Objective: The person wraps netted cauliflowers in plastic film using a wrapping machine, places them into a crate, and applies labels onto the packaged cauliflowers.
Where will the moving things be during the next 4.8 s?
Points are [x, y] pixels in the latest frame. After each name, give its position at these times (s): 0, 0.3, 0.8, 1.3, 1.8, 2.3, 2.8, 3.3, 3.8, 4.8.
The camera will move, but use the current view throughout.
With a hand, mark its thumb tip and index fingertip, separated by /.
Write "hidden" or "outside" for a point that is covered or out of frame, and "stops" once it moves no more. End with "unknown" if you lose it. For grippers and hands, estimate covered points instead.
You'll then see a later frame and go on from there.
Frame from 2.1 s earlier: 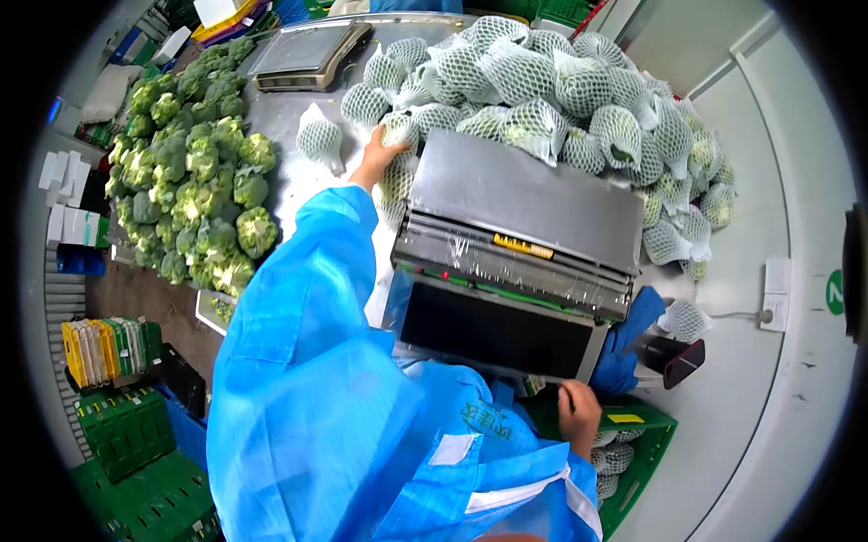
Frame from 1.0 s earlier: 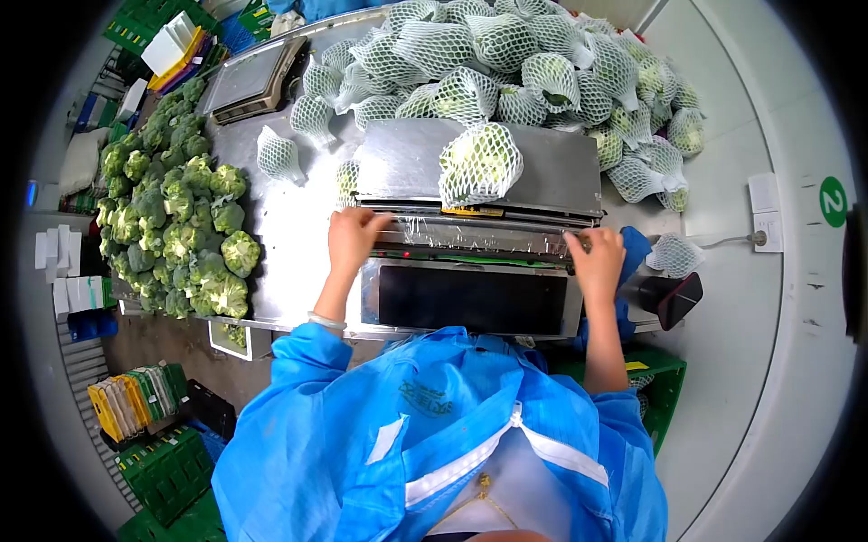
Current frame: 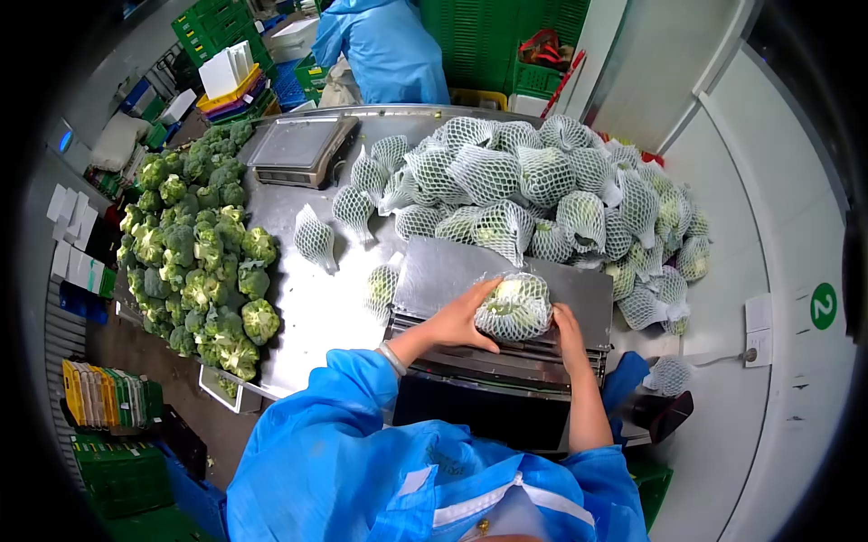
netted cauliflower: [514, 308] [509, 367] [486, 432] [480, 431] [455, 530] outside outside outside outside outside
clear plastic wrapping film: [505, 339] [494, 358] stops
left hand: [494, 343]/[499, 277] [493, 372]/[495, 354] [441, 412]/[442, 433] [462, 416]/[458, 410] [449, 477]/[443, 466] outside outside outside outside [595, 541]/[605, 528]
right hand: [555, 308]/[546, 309] [544, 389]/[546, 386] [540, 428]/[531, 445] [525, 413]/[517, 421] [469, 502]/[461, 489] outside outside outside outside outside

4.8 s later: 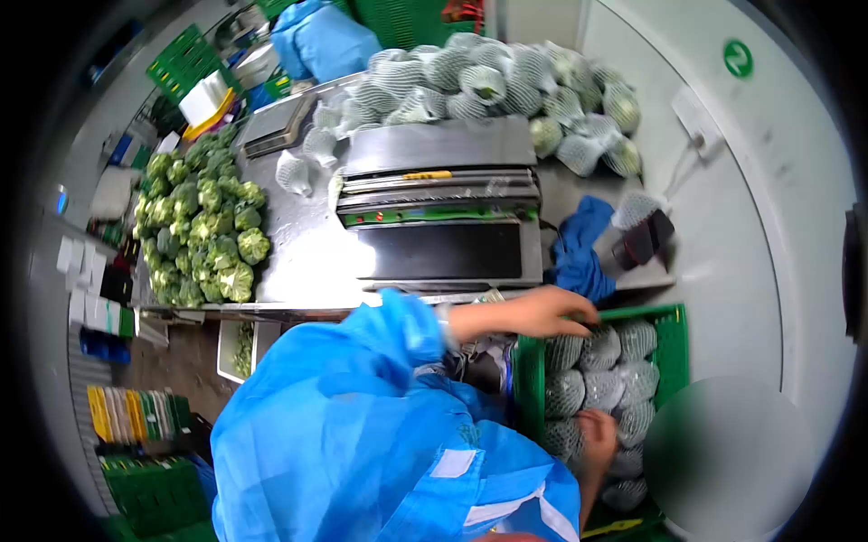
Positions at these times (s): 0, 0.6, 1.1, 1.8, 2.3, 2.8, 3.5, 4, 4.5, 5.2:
netted cauliflower: [293, 173] [293, 173] [291, 168] [379, 126] [424, 153] [422, 150] [422, 150] [416, 160] [428, 241] [428, 262]
clear plastic wrapping film: [437, 195] [437, 195] [437, 195] [437, 195] [437, 195] [432, 199] [434, 169] [428, 176] [434, 198] [434, 198]
left hand: [584, 337]/[591, 320] [303, 205]/[300, 202] [305, 166]/[283, 159] [344, 121]/[352, 115] [385, 141]/[388, 132] [376, 185]/[370, 187] [396, 133]/[394, 138] [396, 146]/[411, 145] [389, 234]/[392, 253] [410, 244]/[414, 238]
right hand: [584, 421]/[592, 410] [441, 328]/[445, 324] [432, 284]/[443, 281] [364, 130]/[389, 102] [425, 143]/[444, 127] [490, 184]/[498, 184] [443, 131]/[450, 134] [427, 145]/[443, 157] [460, 234]/[470, 252] [427, 254]/[425, 256]

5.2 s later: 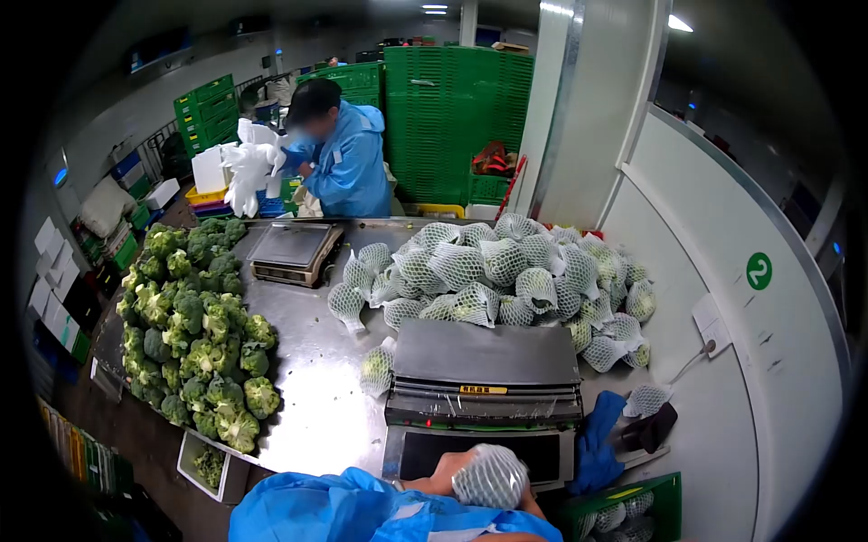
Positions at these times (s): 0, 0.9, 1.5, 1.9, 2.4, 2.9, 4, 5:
netted cauliflower: [490, 478] outside outside outside hidden hidden hidden hidden
netted cauliflower: [377, 369] hidden hidden hidden hidden [378, 355] [489, 355] [482, 343]
clear plastic wrapping film: [481, 406] [481, 406] [481, 406] [481, 406] [481, 406] [481, 406] [481, 406] [484, 370]
left hand: [479, 466]/[479, 458] outside outside outside [472, 395]/[469, 378] [381, 371]/[364, 342] [495, 381]/[491, 341] [390, 340]/[396, 352]
right hand: [497, 478]/[494, 478] outside outside outside outside [531, 483]/[532, 473] [506, 355]/[506, 351] [571, 358]/[563, 362]

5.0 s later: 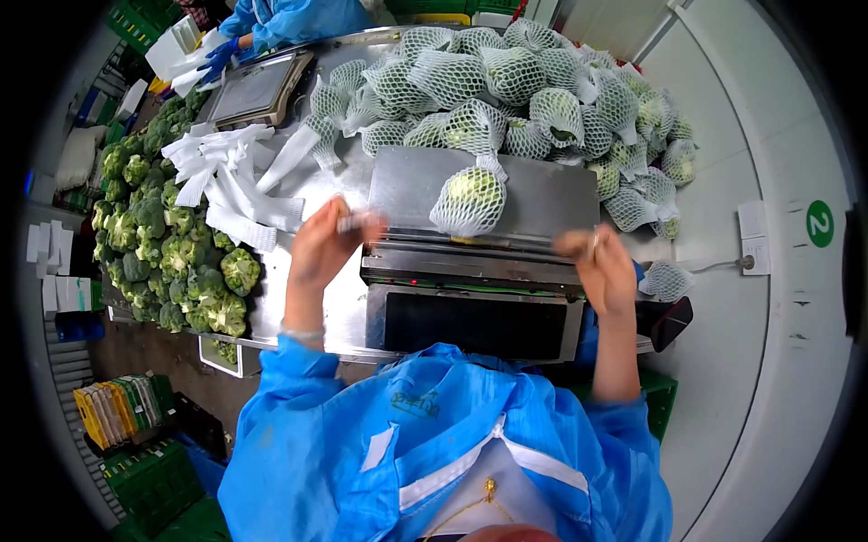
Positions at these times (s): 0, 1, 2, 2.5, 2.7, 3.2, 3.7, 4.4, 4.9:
netted cauliflower: [471, 199] [475, 328] [455, 441] [553, 523] [573, 509] [583, 528] [568, 510] hidden hidden
clear plastic wrapping film: [472, 241] [481, 292] [488, 266] stops
left hand: [332, 205]/[344, 220] [452, 300]/[475, 331] [471, 379]/[463, 382] [594, 480]/[588, 484] [582, 488]/[571, 483] [564, 501]/[576, 511] [576, 504]/[578, 502] [474, 169]/[490, 128] [484, 118]/[495, 102]
right hand: [603, 246]/[589, 248] [512, 337]/[520, 348] [472, 416]/[462, 411] [558, 528]/[565, 500] [573, 523]/[588, 499] [566, 530]/[591, 528] [559, 509]/[584, 510] [552, 423]/[557, 415] [503, 375]/[505, 365]

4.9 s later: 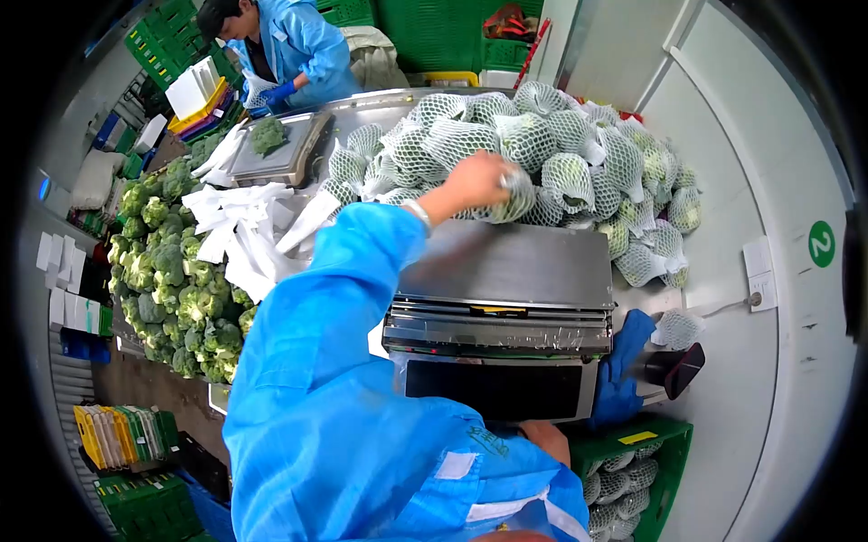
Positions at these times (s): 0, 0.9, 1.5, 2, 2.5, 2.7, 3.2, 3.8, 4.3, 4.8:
netted cauliflower: [507, 194] [524, 251] [524, 251] [521, 299] [509, 399] [496, 406] [479, 441] [500, 530] outside outside
clear plastic wrapping film: [496, 332] [498, 332] [518, 268] [506, 324] [500, 330] stops
left hand: [500, 191]/[510, 173] [437, 327]/[423, 326] [487, 214]/[485, 221] [505, 295]/[503, 279] [458, 393]/[469, 408] [437, 379]/[438, 399] [480, 417]/[477, 415] [542, 476]/[535, 478] [605, 528]/[587, 539] [566, 538]/[580, 539]
right hand: [522, 436]/[523, 427] [572, 334]/[586, 330] [573, 240]/[575, 244] [554, 298]/[546, 299] [546, 400]/[540, 418] [561, 396]/[551, 412] [484, 422]/[479, 424] [537, 511]/[544, 510] outside outside

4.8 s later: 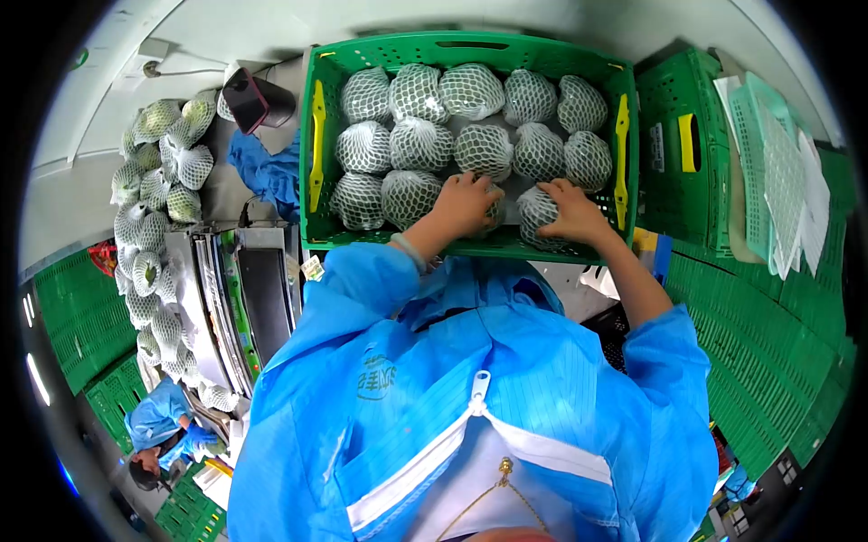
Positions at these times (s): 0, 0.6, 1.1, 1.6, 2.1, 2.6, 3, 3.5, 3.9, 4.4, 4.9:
netted cauliflower: [544, 215] hidden hidden hidden hidden hidden hidden hidden hidden hidden [249, 377]
netted cauliflower: [259, 418] [259, 418] [268, 414] [182, 334] [189, 317] [189, 317] [187, 320] [240, 349] [269, 328] [274, 348] [283, 416]
clear plastic wrapping film: [237, 316] [237, 316] [237, 316] [237, 316] [236, 315] [174, 336] [212, 321] [217, 340] [230, 326] stops
left hand: [486, 220]/[502, 192] [214, 329]/[197, 326] [271, 421]/[274, 423] [185, 356]/[176, 358] [232, 368]/[237, 374] [160, 387]/[162, 382] [190, 341]/[174, 335] [218, 368]/[243, 356] [262, 372]/[275, 376] [240, 361]/[244, 362] [248, 367]/[264, 370]
right hand: [544, 236]/[544, 185] [456, 215]/[450, 192] [273, 361]/[264, 359] [193, 335]/[169, 326] [205, 278]/[204, 270] [134, 308]/[134, 309] [178, 310]/[180, 294] [222, 349]/[232, 329] [244, 295]/[265, 296] [261, 345]/[266, 344] [244, 412]/[239, 399]

